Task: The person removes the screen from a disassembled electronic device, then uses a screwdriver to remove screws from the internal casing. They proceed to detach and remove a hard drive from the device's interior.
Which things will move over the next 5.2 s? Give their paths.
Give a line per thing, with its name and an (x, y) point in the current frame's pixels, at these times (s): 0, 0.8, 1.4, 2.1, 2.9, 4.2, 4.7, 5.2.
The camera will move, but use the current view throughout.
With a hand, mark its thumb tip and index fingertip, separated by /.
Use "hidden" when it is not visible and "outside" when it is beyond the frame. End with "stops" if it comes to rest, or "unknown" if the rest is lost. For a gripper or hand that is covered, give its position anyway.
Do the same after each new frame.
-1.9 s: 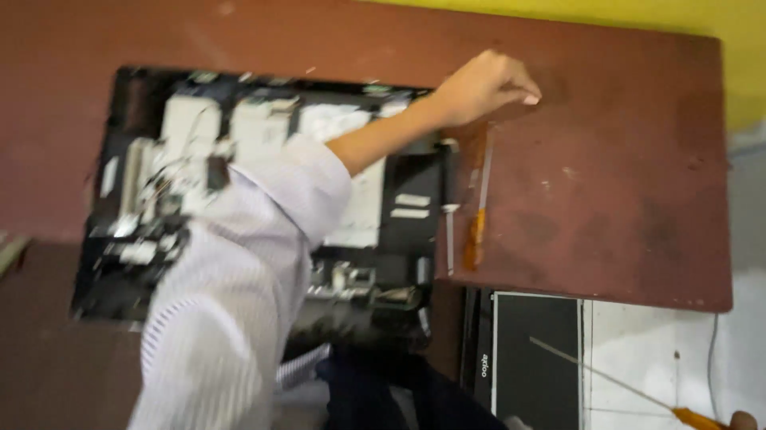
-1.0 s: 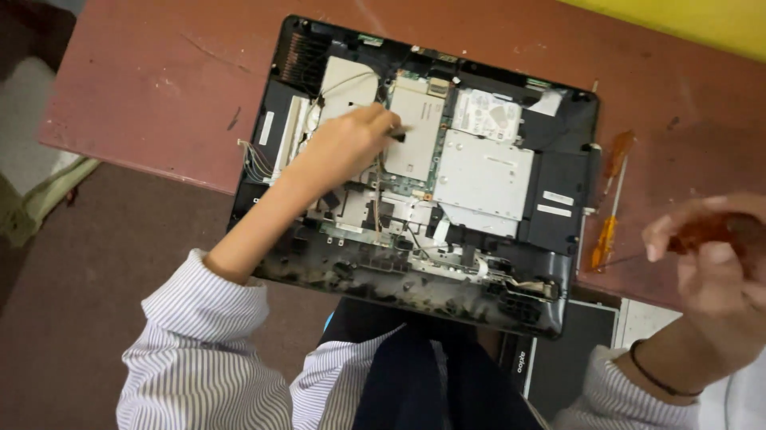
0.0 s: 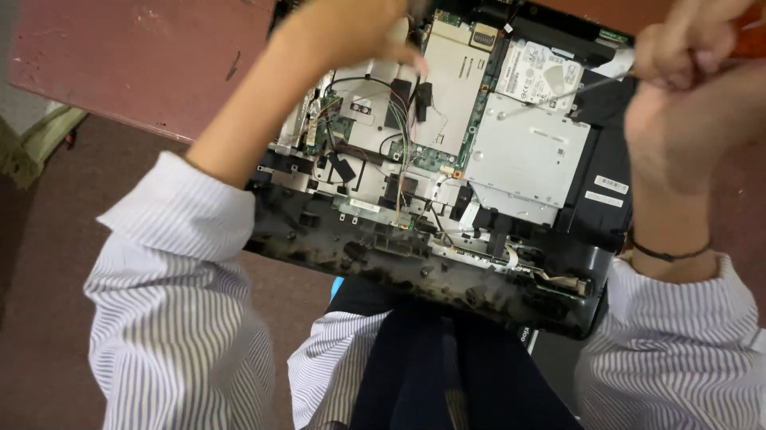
long orange-handled screwdriver: (646, 69) (608, 74) (621, 77) (595, 99) (562, 65) (545, 78) (544, 85) (551, 91)
right hand: outside/(711, 52) (728, 18)/(662, 49) (755, 36)/(674, 61) (707, 67)/(626, 105) (532, 58)/(550, 87) unknown

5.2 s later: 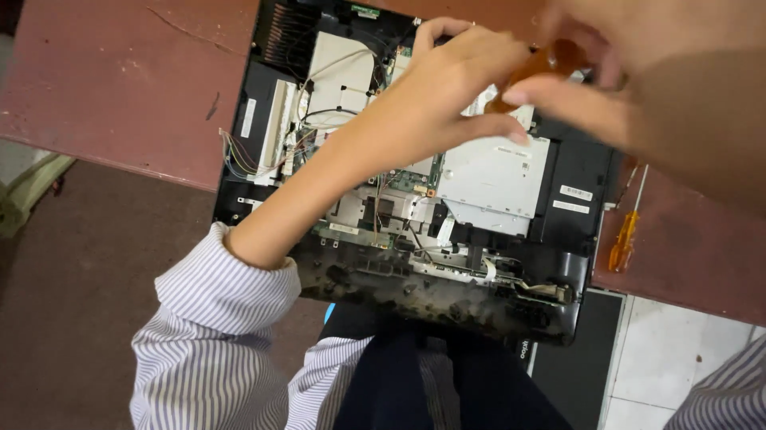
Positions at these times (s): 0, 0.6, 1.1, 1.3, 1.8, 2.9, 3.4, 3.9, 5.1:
long orange-handled screwdriver: (509, 98) (517, 93) (516, 83) (515, 105) (533, 110) hidden hidden hidden (726, 250)
left hand: (531, 133)/(535, 63) (520, 136)/(516, 100) (510, 124)/(538, 66) (507, 126)/(534, 94) (427, 127)/(430, 127) (430, 148)/(431, 141) (423, 145)/(427, 137) (501, 110)/(498, 108) (628, 109)/(625, 112)
right hand: (522, 93)/(527, 54) (501, 116)/(500, 51) (492, 120)/(515, 57) (545, 109)/(535, 93) (561, 103)/(555, 101) unknown

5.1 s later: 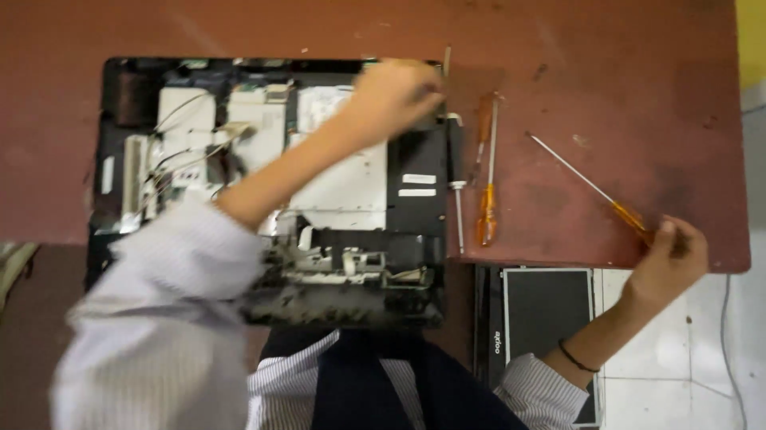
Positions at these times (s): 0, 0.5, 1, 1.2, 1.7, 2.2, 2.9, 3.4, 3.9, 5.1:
long orange-handled screwdriver: (614, 204) (635, 206) (623, 207) (623, 206) (638, 200) stops
hard drive with white label: (326, 107) (326, 107) (326, 107) (326, 107) (326, 107) (326, 107) (335, 111) (337, 108) (340, 87) (722, 414)
left hand: (438, 95)/(439, 98) (381, 128)/(386, 127) (529, 149)/(531, 135) (527, 137)/(528, 138) (514, 90)/(512, 79) (339, 94)/(342, 61) (347, 82)/(341, 70) (353, 80)/(339, 73) (339, 84)/(338, 77) (322, 102)/(329, 54)
right hand: (671, 225)/(671, 218) (664, 213)/(672, 206) (631, 216)/(648, 211) (633, 215)/(651, 212) (671, 210)/(716, 202) (417, 121)/(412, 119) (380, 112)/(381, 112) (383, 99)/(377, 101) (355, 104)/(360, 72) outside

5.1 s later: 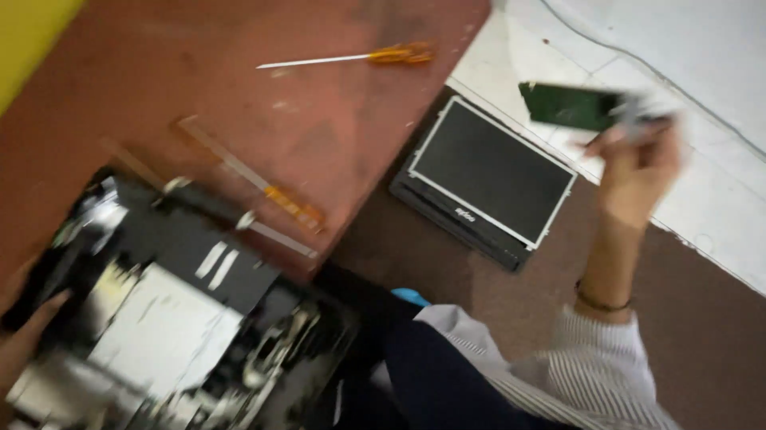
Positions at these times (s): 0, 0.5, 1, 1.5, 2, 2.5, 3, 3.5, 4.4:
hard drive with white label: (586, 107) (461, 129) (465, 112) (444, 129) stops
right hand: (610, 128)/(627, 129) (460, 138)/(466, 131) (459, 144)/(457, 121) (472, 101)/(472, 79) (158, 375)/(107, 366) (171, 374)/(154, 375) (186, 362)/(115, 359) (182, 363)/(75, 346) (165, 369)/(166, 366)

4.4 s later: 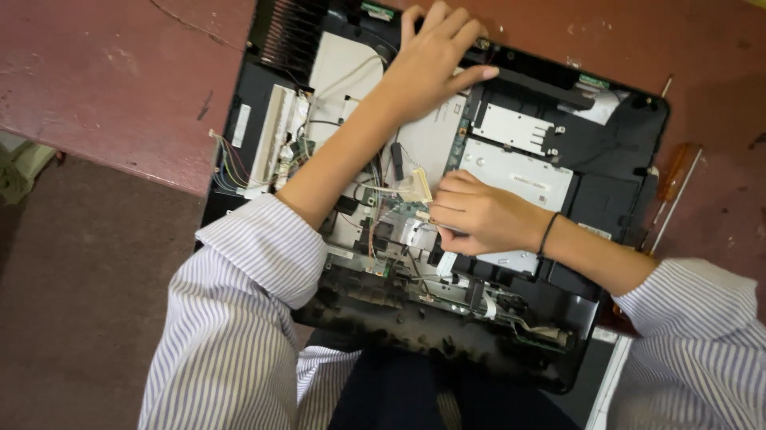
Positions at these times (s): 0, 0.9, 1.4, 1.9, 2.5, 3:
right hand: (439, 219)/(452, 226) (440, 228)/(451, 166) (441, 219)/(449, 225) (453, 236)/(473, 145) (436, 223)/(429, 213) (459, 250)/(484, 153)

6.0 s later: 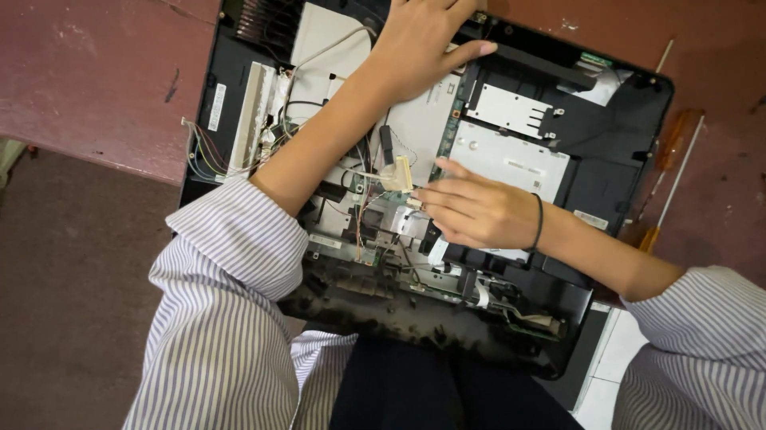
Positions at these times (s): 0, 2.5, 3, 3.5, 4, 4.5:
left hand: (495, 43)/(483, 6) (490, 44)/outside (483, 44)/(473, 7) (678, 183)/outside (500, 143)/(520, 113) (446, 220)/(428, 176)
right hand: (430, 221)/(421, 208) (419, 211)/(442, 216) (626, 276)/(631, 253) (558, 282)/(561, 254) (557, 282)/(560, 254) (569, 289)/(573, 253)

